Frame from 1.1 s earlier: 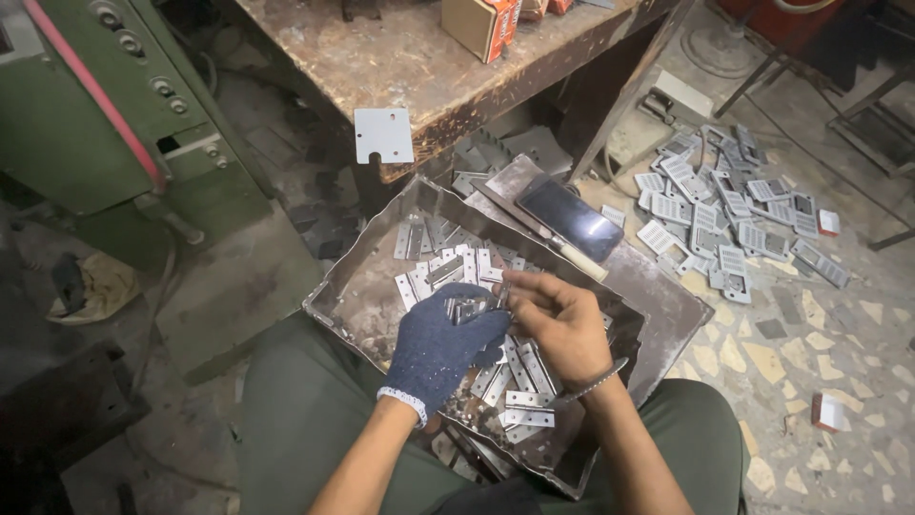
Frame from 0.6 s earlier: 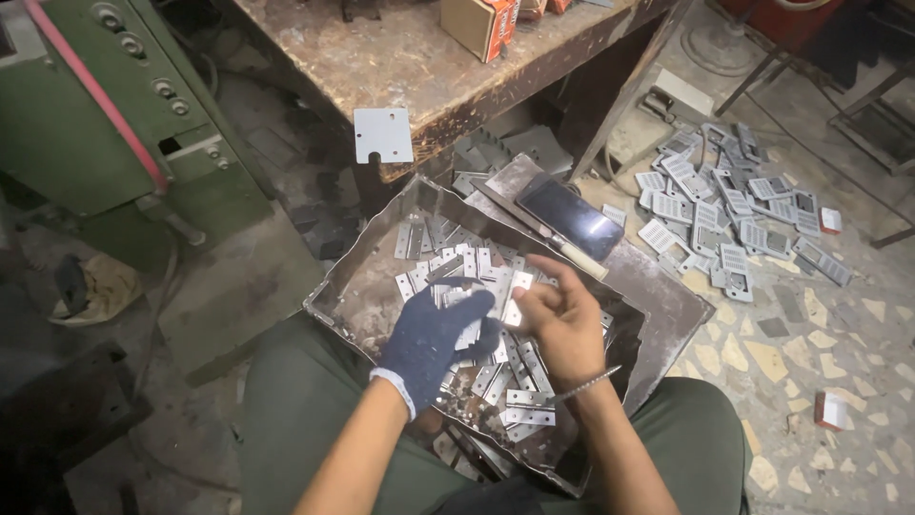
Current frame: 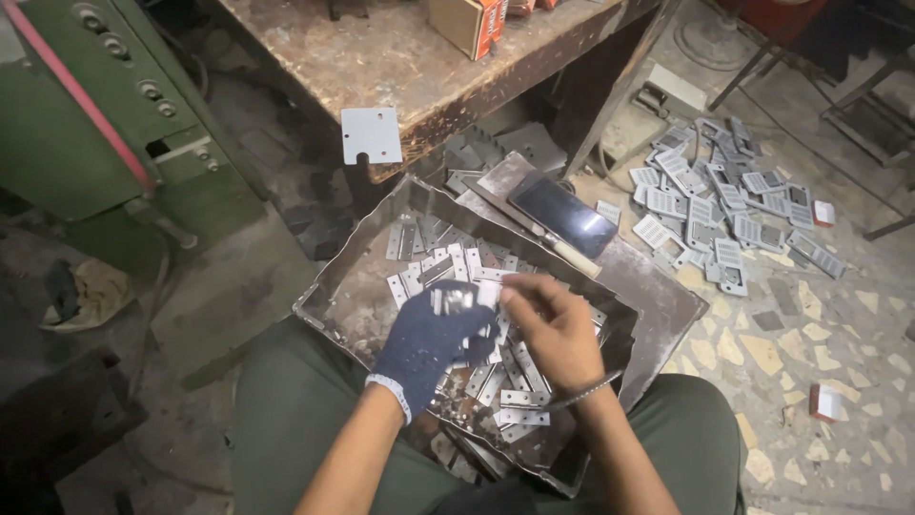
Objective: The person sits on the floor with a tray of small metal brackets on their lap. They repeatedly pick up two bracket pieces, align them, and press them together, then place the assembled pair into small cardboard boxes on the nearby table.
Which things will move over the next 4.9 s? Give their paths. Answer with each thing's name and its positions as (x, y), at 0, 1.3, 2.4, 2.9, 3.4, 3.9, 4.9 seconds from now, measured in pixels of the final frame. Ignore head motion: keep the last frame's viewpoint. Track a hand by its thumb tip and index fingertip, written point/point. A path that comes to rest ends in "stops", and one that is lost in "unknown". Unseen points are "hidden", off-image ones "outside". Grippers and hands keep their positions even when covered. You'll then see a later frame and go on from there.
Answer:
stack of small metal brackets: (453, 302) (455, 306) (456, 306) (471, 314) (450, 321) (459, 303) (467, 299)
small silver bracket with holes: (489, 298) (500, 310) (502, 315) (499, 310) (514, 294) (502, 315) (498, 305)
left hand: (477, 307)/(480, 296) (492, 318)/(495, 315) (492, 318)/(498, 306) (501, 335)/(504, 312) (468, 321)/(480, 299) (470, 321)/(473, 278) (493, 316)/(489, 287)
right hand: (516, 294)/(523, 273) (513, 311)/(508, 287) (517, 313)/(507, 292) (508, 318)/(504, 294) (521, 297)/(525, 274) (519, 315)/(510, 304) (508, 316)/(505, 305)

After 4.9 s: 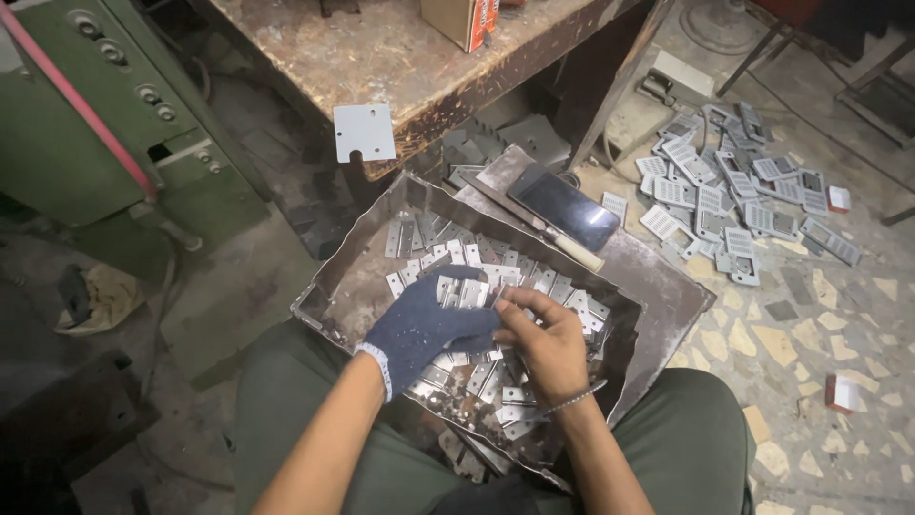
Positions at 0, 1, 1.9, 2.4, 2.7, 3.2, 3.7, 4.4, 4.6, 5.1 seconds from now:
stack of small metal brackets: (460, 293) (460, 294) (457, 295) (469, 301) (470, 304) (472, 306) (460, 299) (460, 300) (463, 302) (449, 317)
small silver bracket with holes: (495, 299) (509, 303) (499, 308) (506, 304) (506, 308) (506, 314) (511, 307) (494, 311) (497, 308) (506, 316)
left hand: (486, 310)/(483, 281) (479, 307)/(481, 290) (477, 319)/(497, 308) (498, 316)/(500, 312) (498, 324)/(494, 320) (496, 326)/(496, 322) (485, 316)/(485, 320) (471, 333)/(499, 315) (490, 316)/(498, 317) (470, 354)/(477, 314)
right hand: (504, 310)/(501, 298) (515, 302)/(508, 302) (510, 314)/(504, 306) (512, 319)/(507, 312) (511, 320)/(505, 315) (513, 325)/(507, 319) (525, 301)/(512, 309) (507, 315)/(503, 312) (507, 318)/(505, 312) (525, 309)/(520, 308)

